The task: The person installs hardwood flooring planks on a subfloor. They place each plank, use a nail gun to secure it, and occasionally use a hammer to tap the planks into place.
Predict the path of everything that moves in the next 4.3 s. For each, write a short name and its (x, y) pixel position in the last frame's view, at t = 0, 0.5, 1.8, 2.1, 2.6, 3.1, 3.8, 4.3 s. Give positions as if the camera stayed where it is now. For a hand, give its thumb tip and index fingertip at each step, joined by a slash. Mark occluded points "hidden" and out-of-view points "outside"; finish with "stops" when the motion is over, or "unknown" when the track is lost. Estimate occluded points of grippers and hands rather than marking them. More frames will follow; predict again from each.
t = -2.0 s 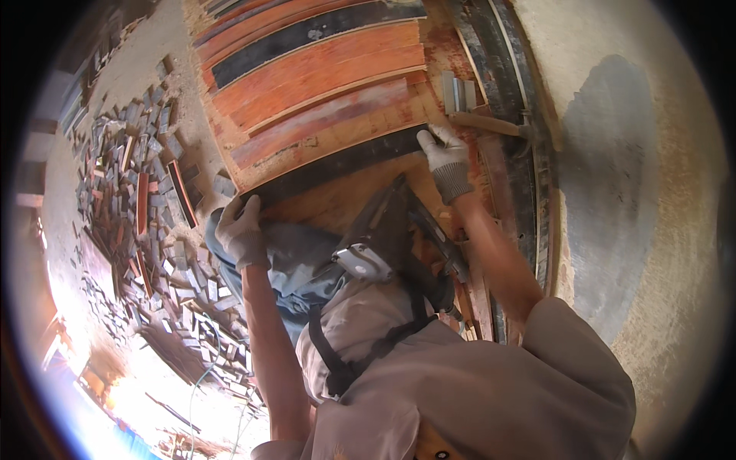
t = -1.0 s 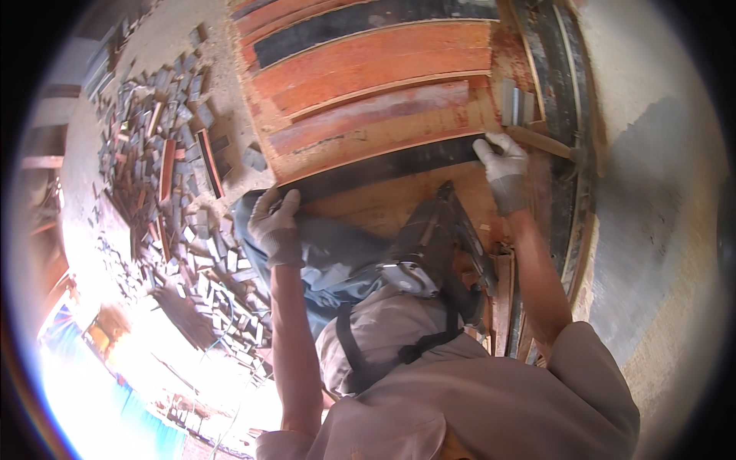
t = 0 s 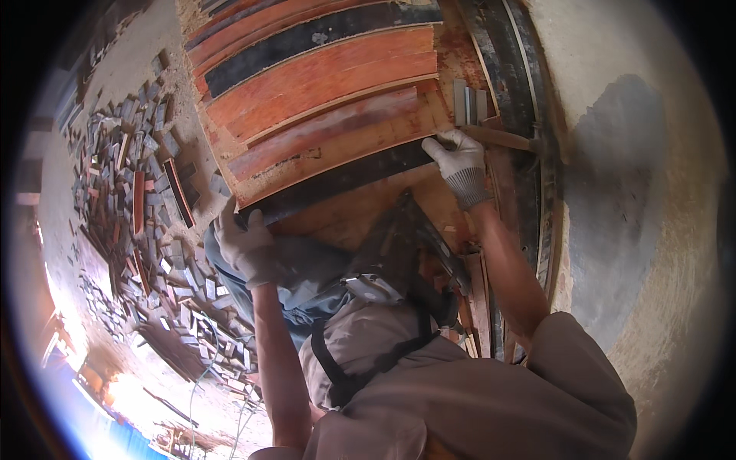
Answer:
gray pneumatic nail gun: (389, 253) (389, 253) (498, 171) (501, 170) (480, 170) (460, 174) (436, 183) (443, 192)
left hand: (257, 208)/(243, 197) (345, 168)/(332, 163) (347, 169)/(335, 171) (347, 170)/(336, 168) (347, 168)/(337, 166) (347, 167)/(337, 165) (333, 165)/(325, 147) (256, 192)/(257, 211)
right hand: (425, 140)/(429, 137) (427, 143)/(432, 137) (484, 211)/(491, 232) (486, 211)/(490, 226) (469, 210)/(471, 226) (451, 217)/(445, 216) (425, 225)/(428, 247) (429, 234)/(435, 255)

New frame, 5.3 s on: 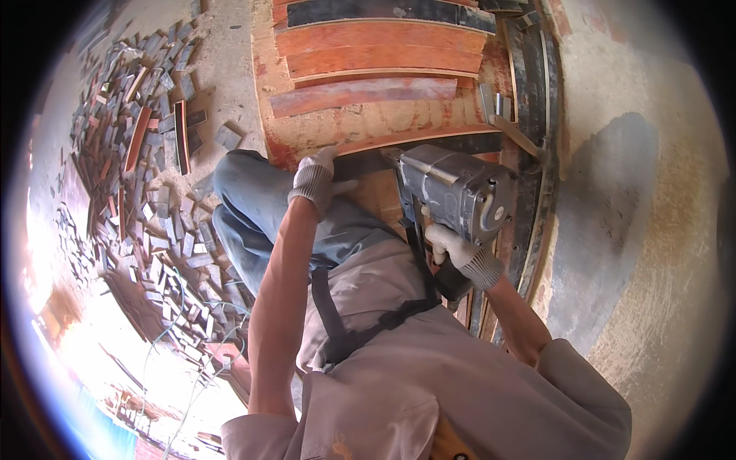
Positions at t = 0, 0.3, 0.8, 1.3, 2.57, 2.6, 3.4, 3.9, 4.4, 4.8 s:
gray pneumatic nail gun: (452, 193) (426, 195) (473, 195) (473, 208) (404, 209) stops
plain black plywood strip: (397, 153) (406, 146) (407, 152) (400, 152) (162, 176) stops
scuffed black plywood strip: (393, 8) (393, 8) (393, 8) (393, 8) (393, 8) (393, 8) (396, 10) (423, 39) (414, 115) (370, 121)
reddish-gray plywood plank: (363, 91) (363, 91) (363, 91) (363, 91) (375, 108) (376, 109) (369, 110) (368, 108) hidden hidden
left hand: (354, 184)/(335, 153) (359, 184)/(340, 156) (351, 182)/(341, 154) (327, 166)/(323, 151) (282, 138)/(279, 124) (281, 137)/(279, 123) (282, 131)/(267, 124) (278, 130)/(267, 128) (272, 126)/(267, 127) (266, 128)/(263, 130)
right hand: (427, 228)/(429, 247) (408, 231)/(413, 242) (445, 226)/(448, 246) (442, 239)/(451, 229) (459, 97)/(469, 81) (463, 94)/(470, 79) (468, 28)/(497, 14) (490, 79)/(497, 63) (503, 116)/(492, 112) (463, 107)/(456, 106)

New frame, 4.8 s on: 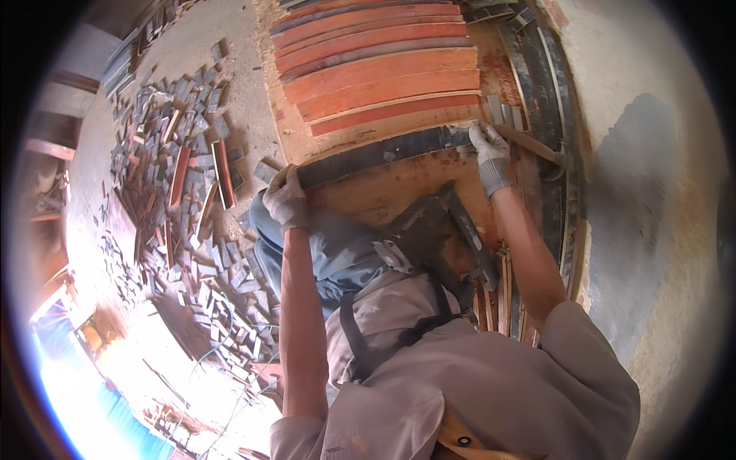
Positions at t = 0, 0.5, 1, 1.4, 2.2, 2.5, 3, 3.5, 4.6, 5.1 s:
gray pneumatic nail gun: (420, 233) (420, 233) (420, 233) (420, 233) (420, 233) (420, 233) (420, 233) (420, 233) (496, 234) (527, 194)
scuffed black plywood strip: (385, 151) (382, 150) (385, 172) (383, 175) (381, 179) (382, 180) (385, 177) (384, 176) (391, 174) (395, 175)
left hand: (292, 167)/(290, 168) (302, 171)/(296, 170) (304, 185)/(293, 182) (299, 188)/(289, 184) (296, 191)/(286, 186) (297, 192)/(286, 186) (302, 188)/(293, 185) (304, 175)/(292, 164) (404, 162)/(398, 156) (405, 163)/(397, 159)
right hand: (474, 124)/(469, 123) (467, 123)/(465, 122) (467, 153)/(470, 148) (467, 156)/(471, 147) (468, 160)/(472, 154) (469, 160)/(471, 153) (472, 158)/(476, 153) (467, 158)/(472, 158) (473, 270)/(486, 252) (507, 228)/(510, 244)

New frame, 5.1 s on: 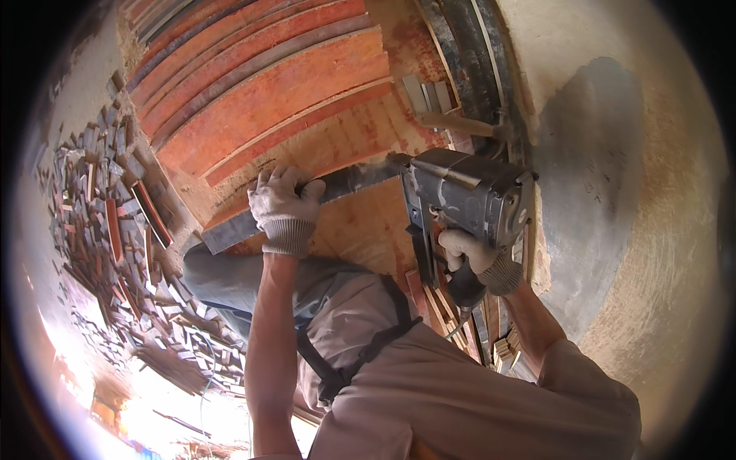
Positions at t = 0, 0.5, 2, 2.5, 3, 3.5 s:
gray pneumatic nail gun: (462, 201) (457, 201) (424, 209) (425, 234) (422, 230) (389, 239)
scuffed black plywood strip: (311, 193) (306, 196) (307, 191) (350, 182) (346, 183) (338, 184)
left hand: (316, 184)/(306, 181) (317, 185)/(309, 181) (216, 216)/(217, 236) (287, 220)/(279, 215) (296, 226)/(282, 213) (301, 228)/(281, 214)
right hand: (444, 235)/(451, 252) (435, 239)/(435, 251) (411, 241)/(418, 262) (406, 264)/(417, 282) (401, 259)/(408, 276) (376, 270)/(387, 282)

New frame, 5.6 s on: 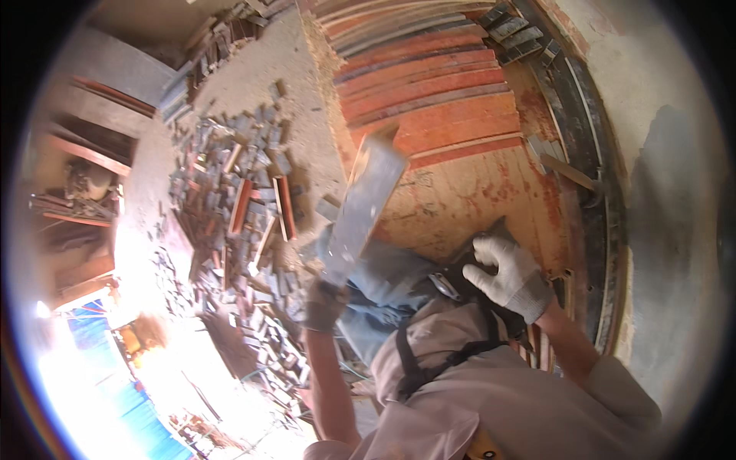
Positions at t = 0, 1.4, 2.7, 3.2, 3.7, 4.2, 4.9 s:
gray pneumatic nail gun: (466, 267) (466, 267) (474, 249) (538, 247) (528, 216) (521, 210) (566, 257)
scuffed black plywood strip: (361, 209) (354, 221) (386, 220) (405, 197) (407, 205) (410, 200) (415, 192)
reddish-gray plywood plank: (385, 207) hidden (392, 227) hidden hidden hidden (422, 204)
left hand: (324, 274)/(328, 278) (332, 260)/(322, 253) (414, 204)/(413, 177) (446, 197)/(446, 171) (437, 190)/(434, 178) unknown
right hand: (468, 269)/(479, 246) (349, 230)/(390, 240) (469, 280)/(505, 245) (520, 275)/(520, 273) (511, 248)/(517, 268) (506, 243)/(504, 253) (545, 278)/(558, 256)

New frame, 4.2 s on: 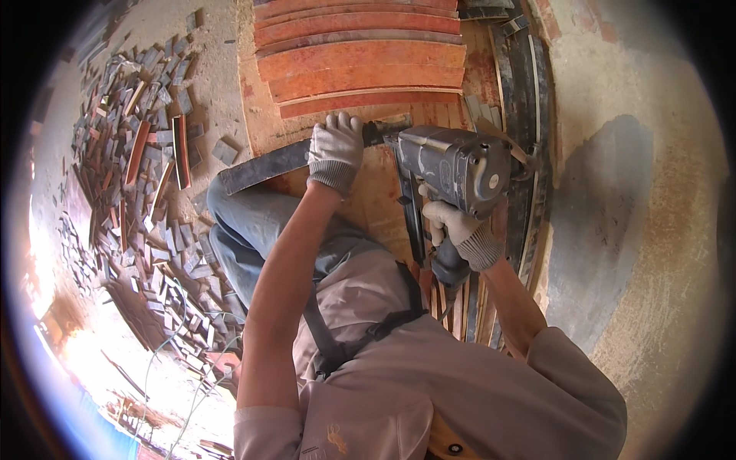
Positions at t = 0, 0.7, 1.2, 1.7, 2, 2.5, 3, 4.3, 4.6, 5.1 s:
gray pneumatic nail gun: (451, 172) (496, 230) (445, 246) (438, 251) stops
wooden-handled claw hammer: (508, 144) (508, 144) (508, 144) (503, 142) (524, 172) (438, 174) (424, 175) (436, 156) (439, 169) (430, 175)
scuffed black plywood strip: (317, 145) (324, 137) (335, 144) (334, 147) (334, 154) (326, 156) (317, 154) (325, 153) stops
reddish-gray plywood plank: hidden (331, 151) (339, 164) (340, 158) (334, 168) (330, 174) (322, 171) (325, 166) stops
right hand: (428, 206)/(425, 218) (469, 248)/(485, 227) (453, 261)/(472, 244) (499, 126)/(486, 136) (515, 168)/(512, 167) (457, 194)/(469, 184) (448, 182)/(465, 174) (455, 188)/(471, 183) (456, 184)/(469, 176) (465, 179)/(471, 165)

